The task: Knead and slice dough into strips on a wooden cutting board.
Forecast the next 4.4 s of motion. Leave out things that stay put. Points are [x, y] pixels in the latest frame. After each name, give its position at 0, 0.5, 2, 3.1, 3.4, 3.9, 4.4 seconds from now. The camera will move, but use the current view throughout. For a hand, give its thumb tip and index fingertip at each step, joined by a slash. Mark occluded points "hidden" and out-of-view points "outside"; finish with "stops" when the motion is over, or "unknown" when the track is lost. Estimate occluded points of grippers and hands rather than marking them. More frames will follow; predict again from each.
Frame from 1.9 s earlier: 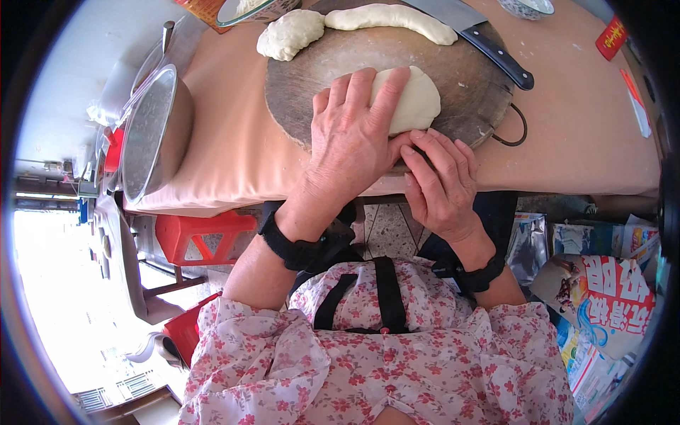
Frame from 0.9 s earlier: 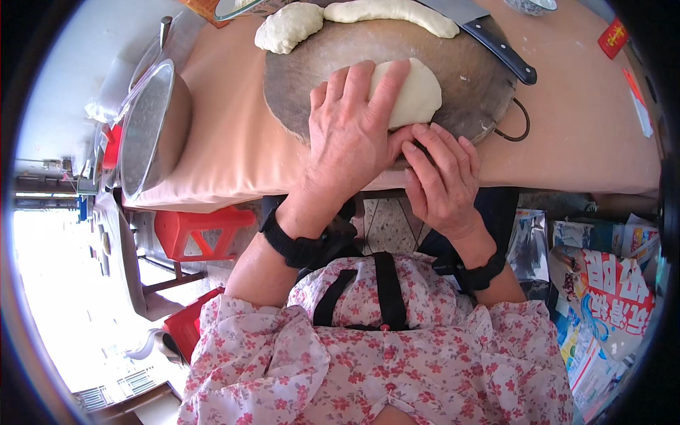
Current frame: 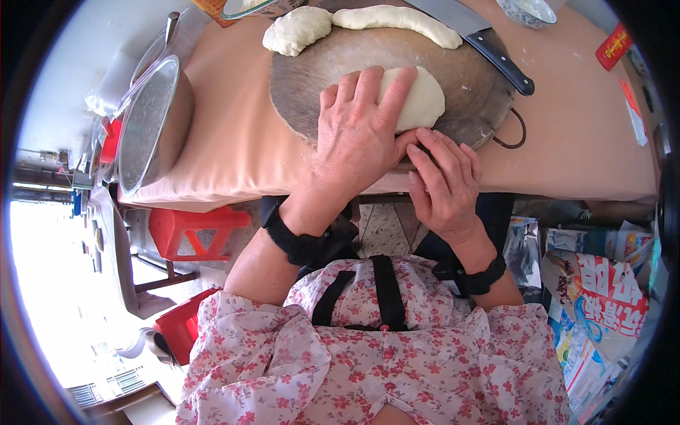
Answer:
smooth oval lump of dough: [402, 101] [402, 100] [392, 113] [380, 93] [368, 93] [368, 66] [418, 110]
left hand: [414, 129]/[413, 68] [424, 129]/[412, 70] [382, 150]/[380, 95] [370, 113]/[354, 76] [363, 115]/[349, 66] [362, 111]/[331, 64] [361, 118]/[334, 76]
right hand: [422, 172]/[414, 144] [458, 148]/[453, 132] [418, 138]/[407, 78] [410, 85]/[425, 57] [374, 110]/[368, 72] [363, 64]/[363, 36] [422, 115]/[423, 75]

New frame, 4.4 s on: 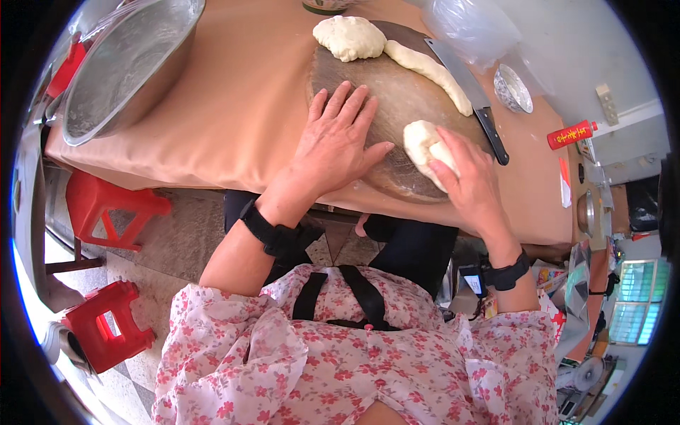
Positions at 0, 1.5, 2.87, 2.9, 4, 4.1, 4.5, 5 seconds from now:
smooth oval lump of dough: [432, 154] [429, 136] [427, 134] [426, 133] [428, 134] [426, 134] stops
left hand: [383, 143]/[373, 96] [356, 332]/[368, 320] [370, 336]/[376, 321] [370, 336]/[376, 322] [369, 339]/[376, 323] [369, 340]/[372, 325] [367, 337]/[369, 320] [371, 335]/[379, 321]
right hand: [437, 160]/[445, 128] [426, 144]/[442, 115] [422, 146]/[440, 114] [421, 146]/[440, 114] stops

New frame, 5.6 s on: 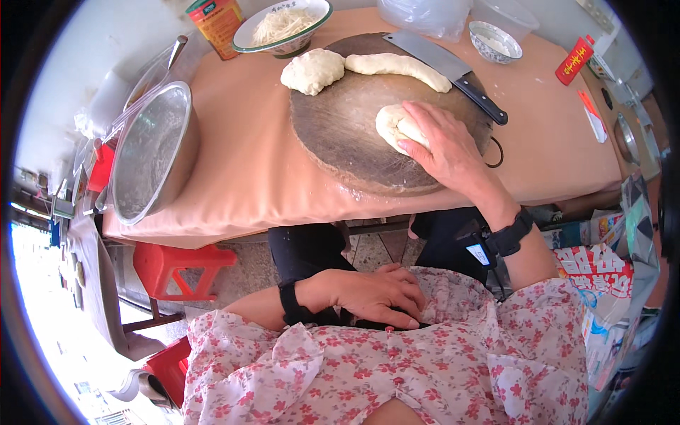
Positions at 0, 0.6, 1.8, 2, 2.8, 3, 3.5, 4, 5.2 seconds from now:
smooth oval lump of dough: [404, 129] [408, 93] [395, 149] [395, 149] [392, 93] [435, 137] [354, 88] [425, 145] [395, 122]
left hand: [411, 329]/[409, 319] [354, 280]/[359, 257] [391, 156]/[380, 113] [412, 179]/[414, 129] [416, 114]/[407, 83] [440, 161]/[453, 125] [376, 107]/[367, 77] [427, 177]/[440, 132] [387, 163]/[400, 108]
right hand: [404, 142]/[410, 104] [400, 99]/[411, 70] [409, 136]/[405, 117] [428, 137]/[427, 113] [497, 138]/[510, 119] [494, 141]/[506, 121] [494, 142]/[507, 122] [493, 143]/[504, 126] [493, 143]/[500, 129]

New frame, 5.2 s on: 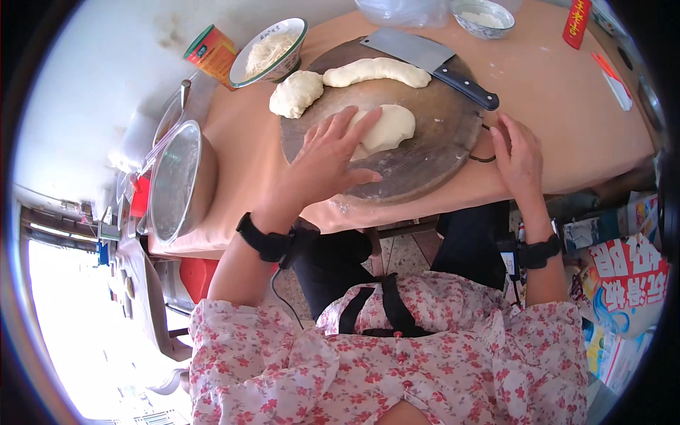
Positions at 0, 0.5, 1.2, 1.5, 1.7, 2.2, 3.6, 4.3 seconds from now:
smooth oval lump of dough: [374, 130] [344, 132] [339, 125] [144, 47] [279, 64] [393, 127] [430, 153] [353, 119]
left hand: [373, 172]/[376, 114] [328, 111]/[342, 115] [344, 141]/[338, 101] [146, 57]/[128, 29] [268, 122]/[256, 72] [379, 178]/[403, 124] [334, 184]/[318, 151] [322, 178]/[300, 149]
right hand: [494, 131]/[502, 113] [494, 131]/[500, 115] [492, 129]/[498, 117] [494, 131]/[500, 119] [494, 130]/[500, 120] [494, 131]/[499, 121] [459, 171]/[458, 115] [457, 133]/[452, 114]

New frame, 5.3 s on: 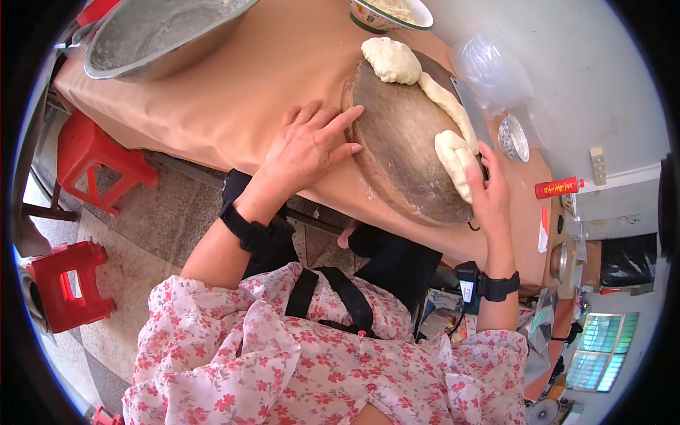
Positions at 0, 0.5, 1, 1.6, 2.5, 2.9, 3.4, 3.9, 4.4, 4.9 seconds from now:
smooth oval lump of dough: [458, 165] [538, 162] [435, 141] [433, 129] [453, 156] [560, 168] [430, 158] [436, 162] [435, 159] [439, 156]
left hand: [354, 147]/[358, 107] [353, 148]/[357, 107] [349, 149]/[357, 108] [350, 148]/[357, 107] [349, 147]/[356, 106] [347, 147]/[354, 106] [345, 147]/[351, 106] [366, 154]/[379, 107] [415, 201]/[444, 156] [423, 175]/[438, 144]
right hand: [467, 166]/[477, 146] [544, 180]/[561, 158] [464, 195]/[478, 168] [424, 156]/[440, 120] [450, 171]/[459, 142] [557, 178]/[572, 160] [426, 193]/[435, 159] [436, 206]/[456, 174] [439, 192]/[451, 164] [448, 172]/[448, 151]

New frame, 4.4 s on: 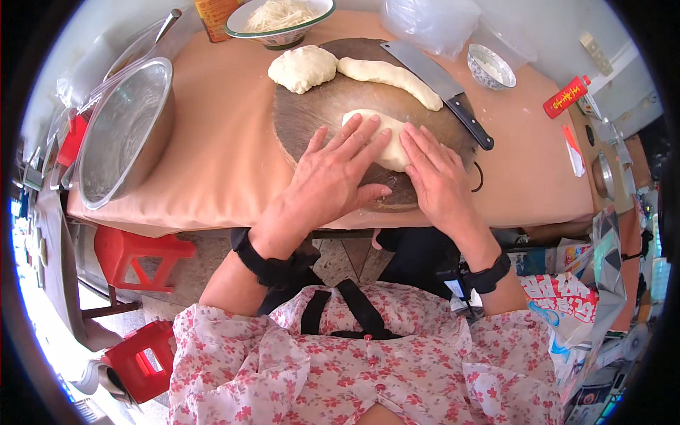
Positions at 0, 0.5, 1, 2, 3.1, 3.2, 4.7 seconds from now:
smooth oval lump of dough: [382, 139] [389, 132] [386, 168] [378, 186] [386, 109] [387, 107] [382, 111]
left hand: [383, 190]/[389, 131] [379, 160]/[384, 120] [387, 193]/[389, 132] [364, 208]/[382, 155] [383, 122]/[385, 84] [383, 121]/[385, 83] [377, 126]/[377, 89]
right hand: [409, 168]/[405, 135] [408, 144]/[400, 121] [398, 183]/[397, 143] [384, 207]/[392, 157] [408, 129]/[399, 97] [408, 127]/[399, 95] [404, 126]/[393, 96]

